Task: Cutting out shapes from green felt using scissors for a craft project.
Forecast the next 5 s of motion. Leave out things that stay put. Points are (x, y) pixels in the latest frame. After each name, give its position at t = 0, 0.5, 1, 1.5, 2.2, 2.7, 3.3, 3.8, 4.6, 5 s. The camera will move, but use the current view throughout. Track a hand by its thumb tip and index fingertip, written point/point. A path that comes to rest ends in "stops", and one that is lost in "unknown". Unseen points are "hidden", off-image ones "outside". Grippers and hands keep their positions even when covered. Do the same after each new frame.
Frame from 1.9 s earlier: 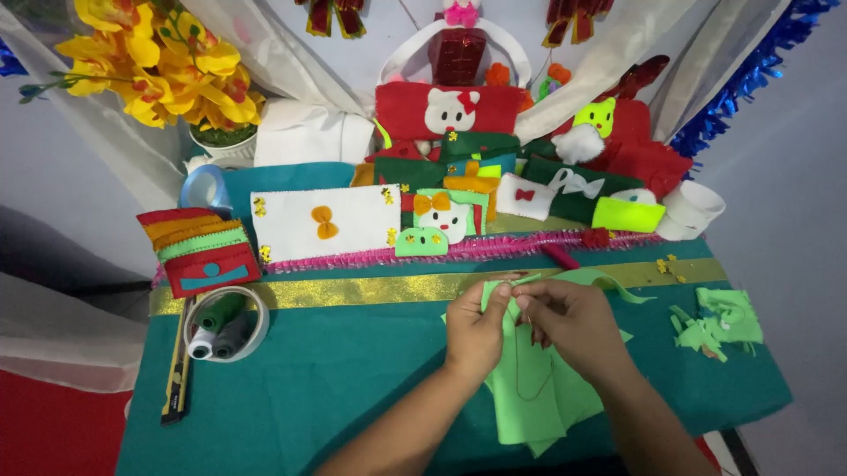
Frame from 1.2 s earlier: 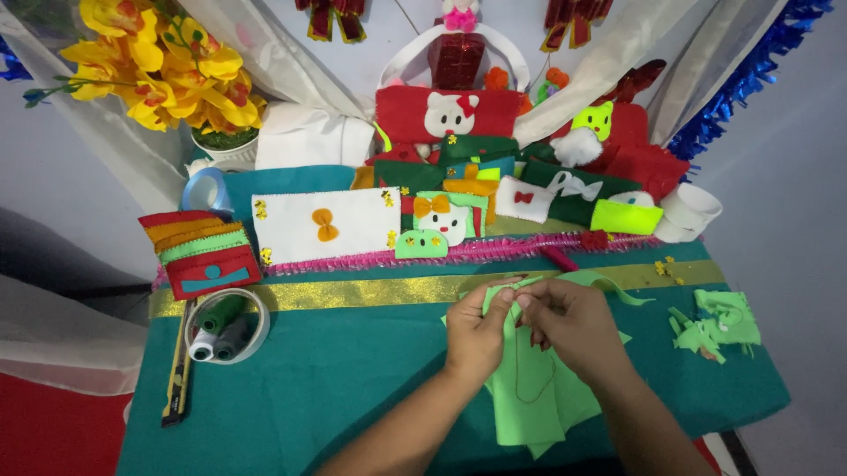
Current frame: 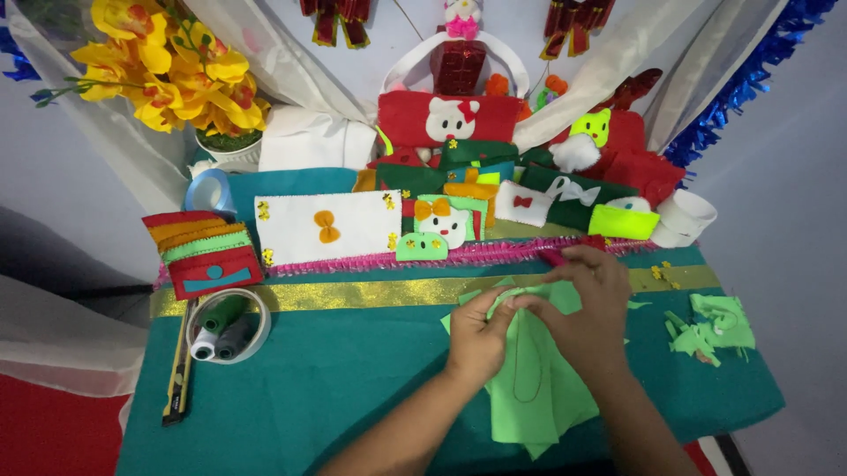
sewing needle with dark thread: (513, 295) (533, 263) (602, 251) (654, 251) (537, 272) (537, 272) (541, 272) (538, 273) (516, 284) (514, 306)
right hand: (518, 297)/(548, 279) (526, 268)/(521, 279) (623, 242)/(617, 241) (672, 242)/(672, 232) (551, 282)/(541, 276) (551, 281)/(540, 275) (550, 284)/(542, 275) (548, 282)/(542, 275) (524, 297)/(515, 288) (523, 305)/(510, 301)

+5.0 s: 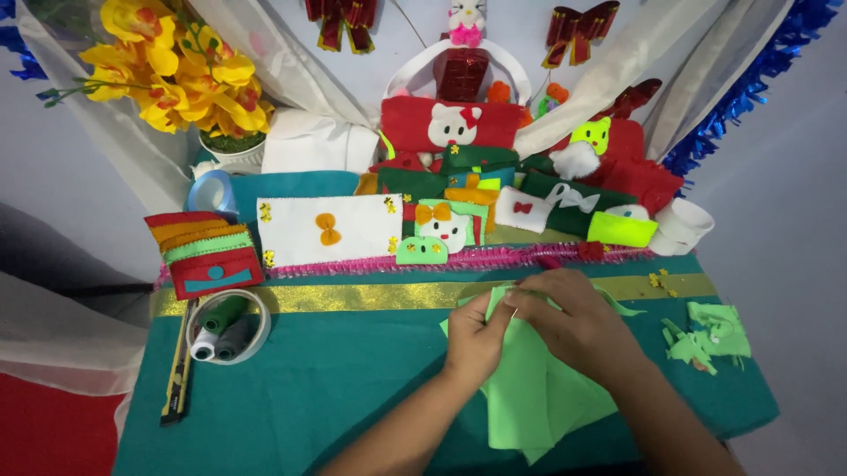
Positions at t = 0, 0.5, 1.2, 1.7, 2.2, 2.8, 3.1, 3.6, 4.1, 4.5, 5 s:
sewing needle with dark thread: (512, 311) (507, 304) (554, 255) (553, 263) (555, 248) (606, 162) (731, 46) (646, 159) (576, 252) (529, 315) (528, 306)
left hand: (509, 301)/(519, 306) (509, 295)/(517, 314) (503, 297)/(507, 319) (499, 296)/(506, 317) (500, 297)/(507, 317) (499, 298)/(505, 320) (504, 299)/(482, 329) (515, 297)/(482, 326) (512, 298)/(514, 294) stops
right hand: (521, 311)/(508, 306) (519, 317)/(507, 303) (567, 259)/(564, 254) (566, 266)/(557, 254) (581, 255)/(565, 241) (640, 150)/(634, 149) (776, 41)/(772, 37) (646, 286)/(666, 293) (637, 472)/outside (543, 312)/(533, 296) (539, 304)/(535, 282)

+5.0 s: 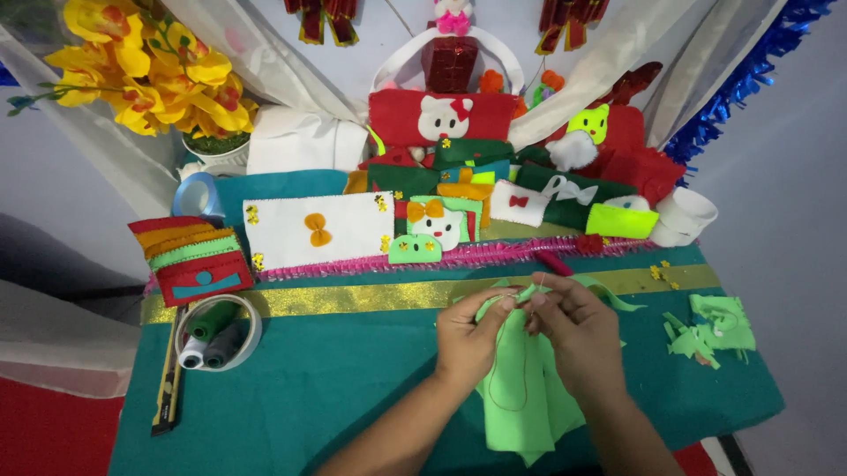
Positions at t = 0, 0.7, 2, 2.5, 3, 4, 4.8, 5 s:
sewing needle with dark thread: (524, 303) (524, 298) hidden hidden hidden (508, 313) (512, 315) (516, 311)
left hand: (510, 301)/(515, 289) (511, 303)/(513, 287) (504, 292)/(489, 264) (495, 292)/(476, 261) (497, 291)/(473, 259) (507, 301)/(494, 266) (501, 310)/(455, 263) (505, 311)/(462, 264)
right hand: (536, 301)/(531, 278) (537, 298)/(534, 294) (592, 431)/(584, 429) unknown

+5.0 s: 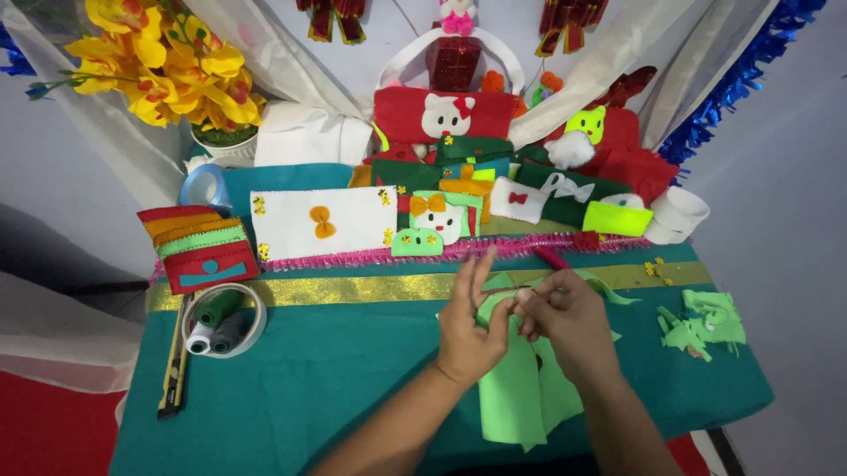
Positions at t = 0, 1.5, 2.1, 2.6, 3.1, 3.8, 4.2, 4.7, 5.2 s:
sewing needle with dark thread: (516, 301) (592, 245) (634, 247) (546, 268) (527, 278) (526, 276) (523, 278) (525, 277) (518, 279)
left hand: (505, 301)/(465, 253) (508, 302)/(439, 241) (514, 302)/(439, 241) (506, 300)/(449, 242) (506, 301)/(448, 244) (500, 297)/(442, 243) stops
right hand: (525, 294)/(535, 289) (616, 239)/(618, 230) (661, 238)/(661, 237) (561, 276)/(548, 273) (533, 292)/(527, 280) (534, 289)/(533, 270) (528, 293)/(526, 274) (533, 292)/(530, 271) (531, 291)/(522, 280)

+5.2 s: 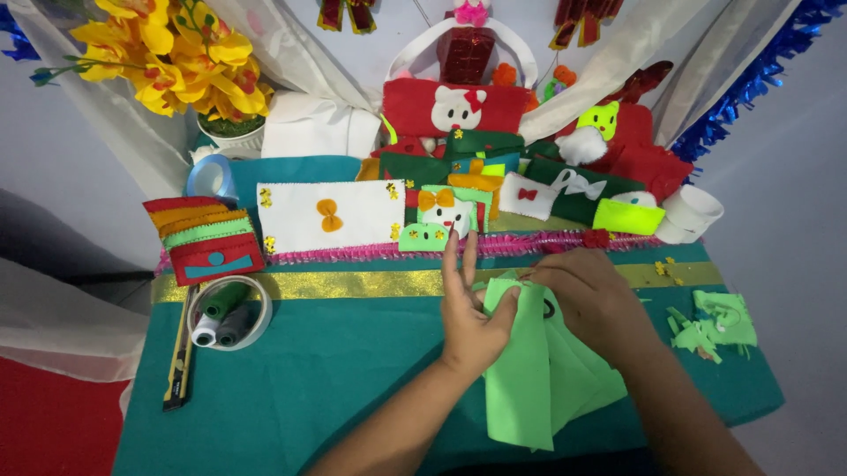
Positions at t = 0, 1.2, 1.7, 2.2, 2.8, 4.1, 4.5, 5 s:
sewing needle with dark thread: (527, 276) (663, 110) (687, 71) (596, 191) (545, 292) hidden hidden (522, 298)
left hand: (510, 292)/(449, 234) (527, 303)/(461, 236) (528, 305)/(463, 236) (519, 289)/(472, 239) (512, 288)/(480, 242) (521, 286)/(519, 277) stops
right hand: (540, 288)/(531, 277) (695, 103)/(689, 104) (738, 64)/(730, 56) (614, 190)/(599, 189) (546, 304)/(541, 297) (737, 409)/(748, 439) (541, 388)/(571, 414) (529, 306)/(519, 306)

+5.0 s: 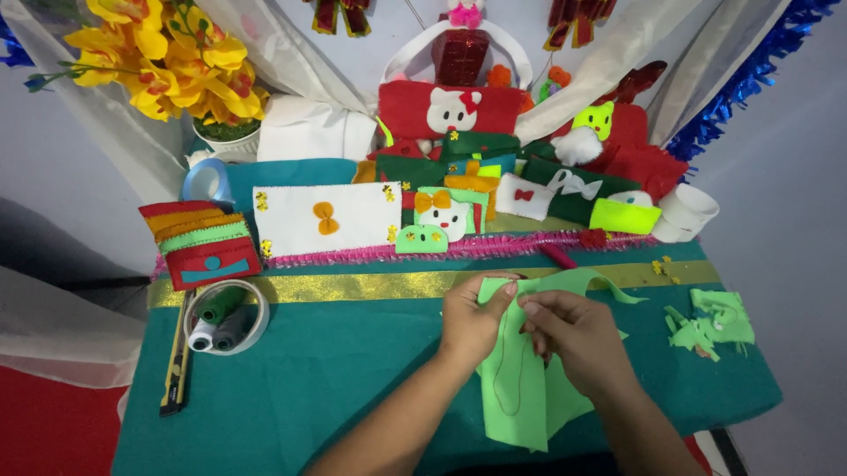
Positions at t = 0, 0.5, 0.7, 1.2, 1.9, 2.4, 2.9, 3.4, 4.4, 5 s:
sewing needle with dark thread: (520, 297) (520, 298) (521, 297) (526, 296) (525, 293) (525, 293) (530, 279) (539, 257) (518, 279) (513, 308)
left hand: (515, 285)/(517, 278) (517, 290)/(516, 261) (516, 291)/(511, 252) (516, 291)/(503, 247) (515, 294)/(506, 251) (512, 296)/(506, 253) (513, 294)/(497, 244) (510, 297)/(491, 243) (519, 295)/(469, 236) (515, 287)/(465, 235)
right hand: (527, 306)/(516, 307) (526, 301)/(517, 306) (527, 301)/(517, 305) (527, 306)/(521, 318) (527, 301)/(522, 315) (530, 296)/(524, 308) (535, 276)/(534, 275) (557, 237)/(551, 243) (529, 289)/(522, 278) (518, 339)/(512, 309)

